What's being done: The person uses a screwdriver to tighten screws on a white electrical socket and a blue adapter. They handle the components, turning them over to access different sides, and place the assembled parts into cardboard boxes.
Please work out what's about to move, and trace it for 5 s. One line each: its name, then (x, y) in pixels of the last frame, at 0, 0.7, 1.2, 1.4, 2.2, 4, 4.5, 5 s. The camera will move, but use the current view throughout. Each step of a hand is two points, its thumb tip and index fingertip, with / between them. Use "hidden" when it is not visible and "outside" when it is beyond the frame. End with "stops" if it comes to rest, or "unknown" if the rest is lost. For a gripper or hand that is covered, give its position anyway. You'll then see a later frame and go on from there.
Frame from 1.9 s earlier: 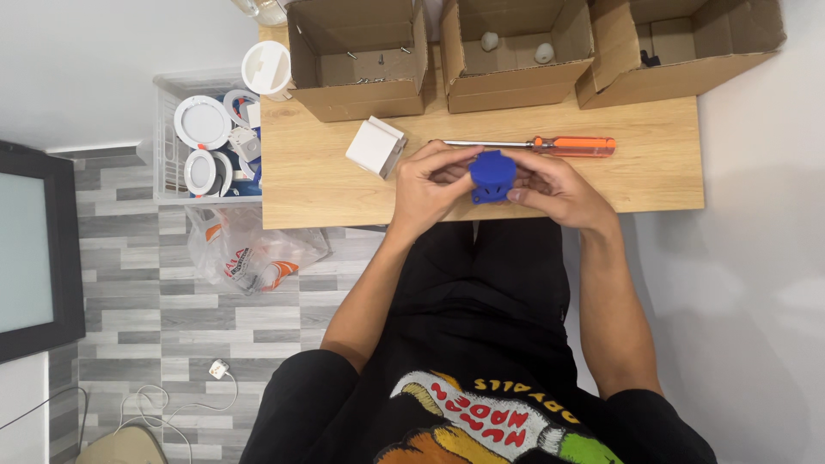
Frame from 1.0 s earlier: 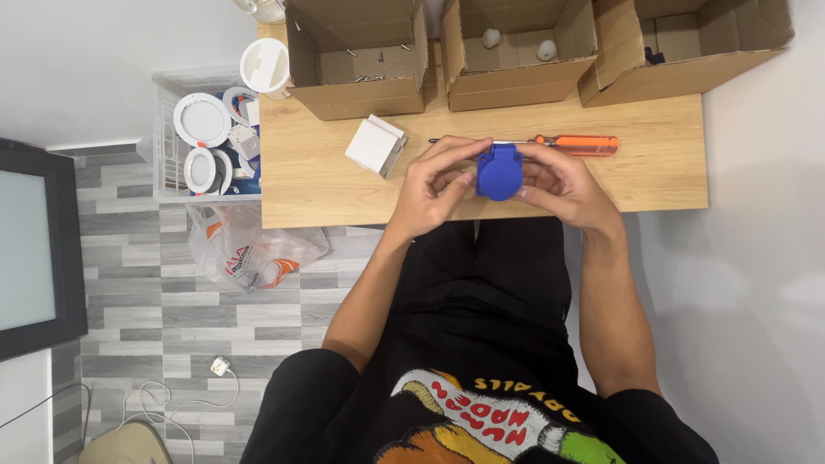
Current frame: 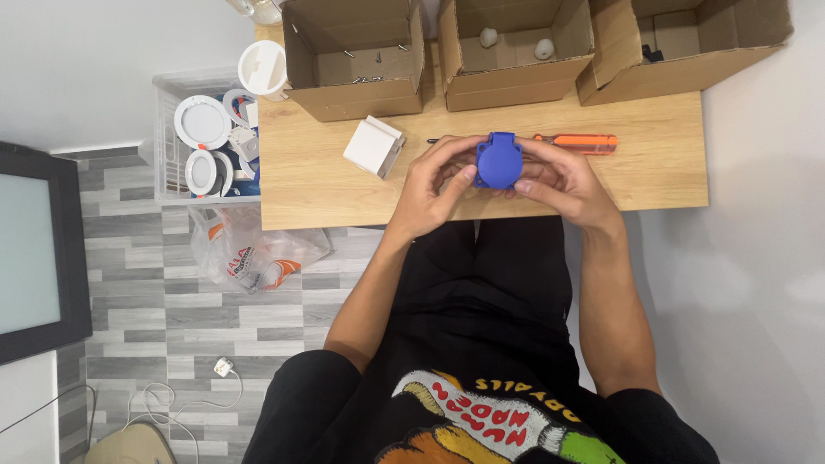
left hand: (474, 168)/(485, 138) (475, 168)/(485, 140) (489, 178)/(487, 150) (489, 180)/(486, 163) (494, 182)/(487, 139) outside outside (381, 159)/(339, 120)
right hand: (518, 191)/(505, 144) (516, 188)/(507, 139) (513, 188)/(506, 133) (516, 182)/(509, 128) (503, 197)/(522, 113) (496, 201)/(492, 141) (496, 199)/(488, 153) (490, 202)/(481, 158)

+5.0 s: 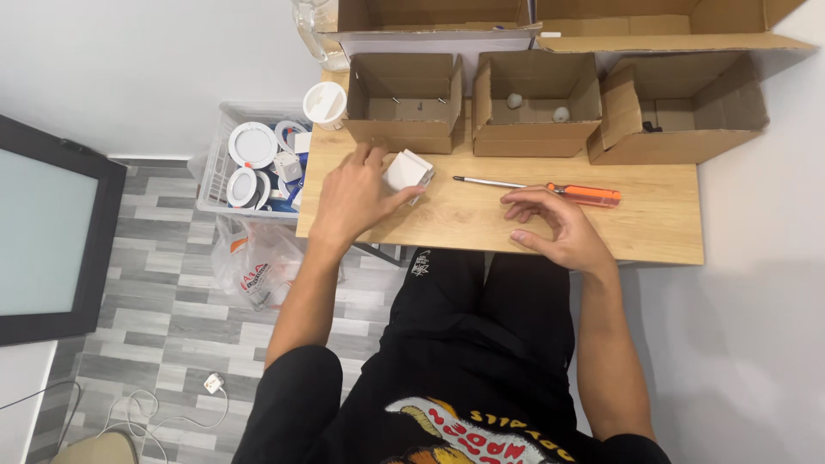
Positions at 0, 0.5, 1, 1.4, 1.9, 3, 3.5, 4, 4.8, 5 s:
white hollow socket housing: (409, 173) (480, 175) (524, 189) (516, 199) (518, 199) (518, 204) (518, 208) (515, 196) (516, 211) (517, 210)
left hand: (418, 186)/(388, 151) (478, 209)/(459, 164) (527, 227)/(506, 175) (510, 210)/(513, 166) (509, 220)/(515, 181) (512, 223)/(515, 175) (507, 217)/(510, 172) (510, 229)/(507, 170) (517, 229)/(516, 179) (515, 232)/(512, 185)
right hand: (509, 235)/(505, 196) (527, 222)/(518, 180) (531, 216)/(546, 162) (512, 237)/(530, 169) (529, 219)/(531, 178) (530, 224)/(533, 189) (532, 222)/(531, 199) (524, 221)/(536, 166) (519, 233)/(544, 171) (520, 235)/(543, 170)

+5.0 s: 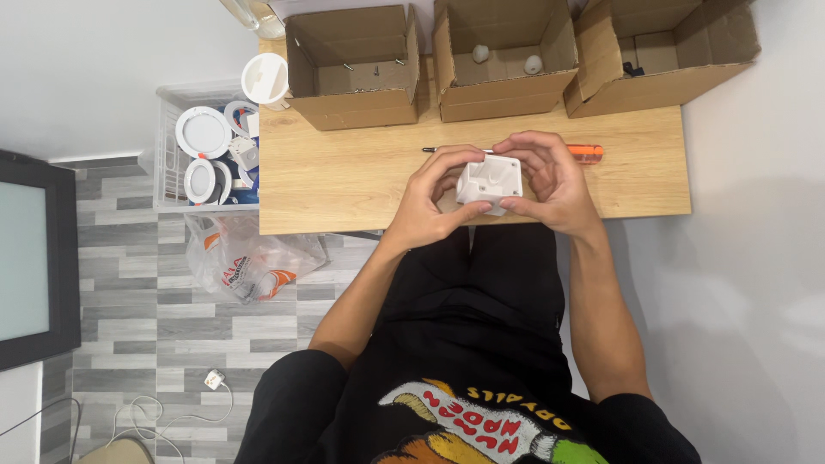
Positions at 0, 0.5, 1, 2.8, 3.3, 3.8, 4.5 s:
white hollow socket housing: (490, 183) (491, 179) (489, 178) hidden outside stops
white socket box with blue cover: hidden hidden hidden (218, 154) (218, 154) (218, 154) (234, 144)
left hand: (491, 207)/(483, 156) (489, 208)/(481, 170) (476, 188)/(474, 143) (487, 204)/(482, 170) (473, 202)/(469, 179) (358, 285)/(357, 261) (242, 144)/(218, 126)
right hand: (496, 209)/(515, 134) (506, 183)/(499, 141) (498, 198)/(502, 150) unknown

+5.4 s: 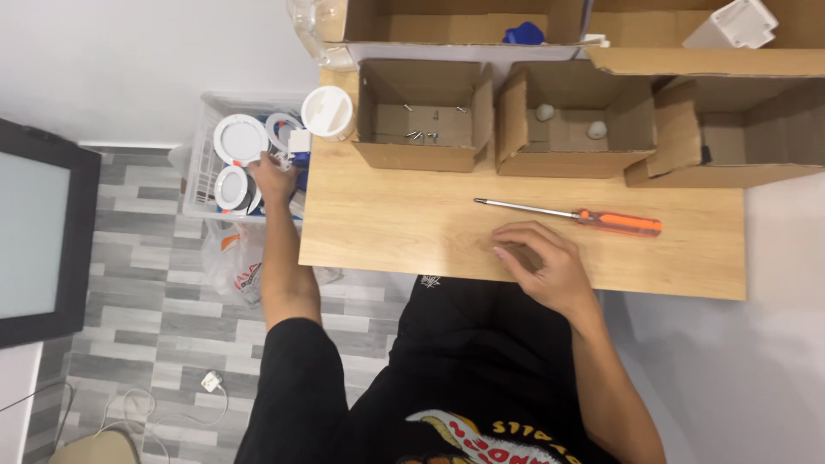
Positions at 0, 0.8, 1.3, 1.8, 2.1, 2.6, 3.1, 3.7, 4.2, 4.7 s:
white socket box with blue cover: hidden (354, 183) (520, 232) (521, 236) (522, 234) (523, 236) (523, 234) (520, 239) (523, 235) (528, 240)
left hand: (293, 166)/(275, 161) (368, 205)/(334, 165) (535, 268)/(528, 220) (522, 249)/(532, 225) (523, 245)/(531, 226) (534, 255)/(530, 217) (533, 255)/(523, 230) (535, 252)/(528, 227) (537, 247)/(535, 223) (536, 246)/(522, 222)
right hand: (495, 249)/(492, 241) (515, 250)/(515, 239) (525, 267)/(543, 217) (532, 259)/(539, 221) (531, 261)/(539, 224) (531, 262)/(541, 224) (534, 262)/(542, 224) stops

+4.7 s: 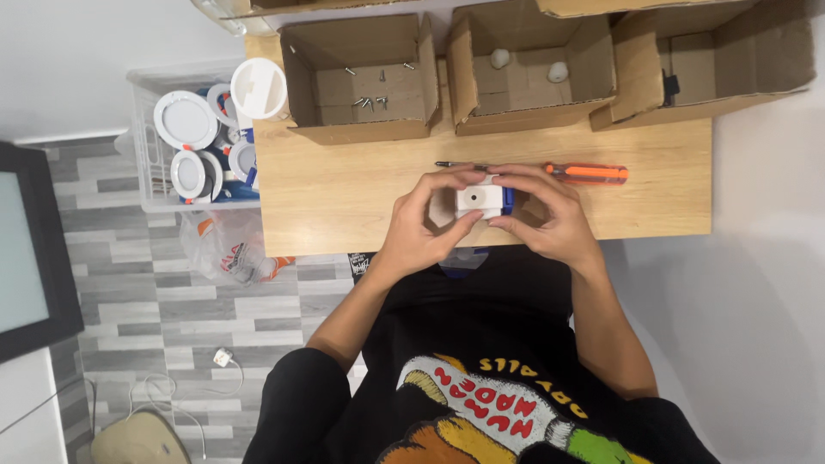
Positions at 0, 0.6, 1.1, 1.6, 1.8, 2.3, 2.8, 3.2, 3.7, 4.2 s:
small white cable gland cap: (473, 196) (470, 186) (489, 157) (490, 134) (492, 128) (514, 138) (514, 122) (513, 74) (514, 77) (516, 81)
left hand: (485, 214)/(467, 191) (490, 199)/(489, 173) (496, 191)/(497, 137) (480, 158)/(515, 115) (479, 150)/(511, 127) (539, 179)/(521, 131) (554, 146)/(545, 115) (534, 103)/(538, 89) (529, 138)/(532, 113) (516, 233)/(517, 188)
right hand: (487, 222)/(492, 180) (488, 222)/(494, 179) (489, 224)/(494, 181) (490, 226)/(496, 183) (490, 226)/(497, 183) (491, 224)/(498, 183) (489, 226)/(493, 182) (491, 223)/(496, 183) (490, 224)/(496, 183) (573, 192)/(599, 154)

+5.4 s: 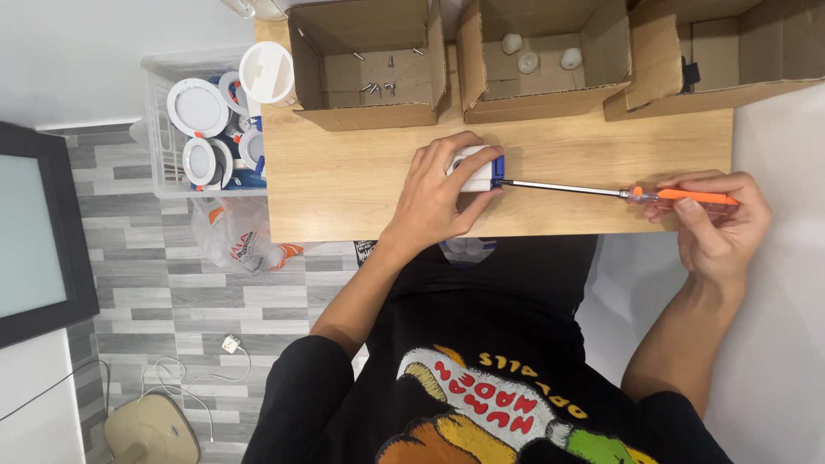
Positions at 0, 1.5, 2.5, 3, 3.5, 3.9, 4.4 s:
right hand: (681, 196)/(691, 190) (666, 187)/(652, 176) (674, 178)/(655, 191) (655, 206)/(689, 171) (669, 193)/(671, 182) (665, 211)/(694, 163) (665, 200)/(677, 182)

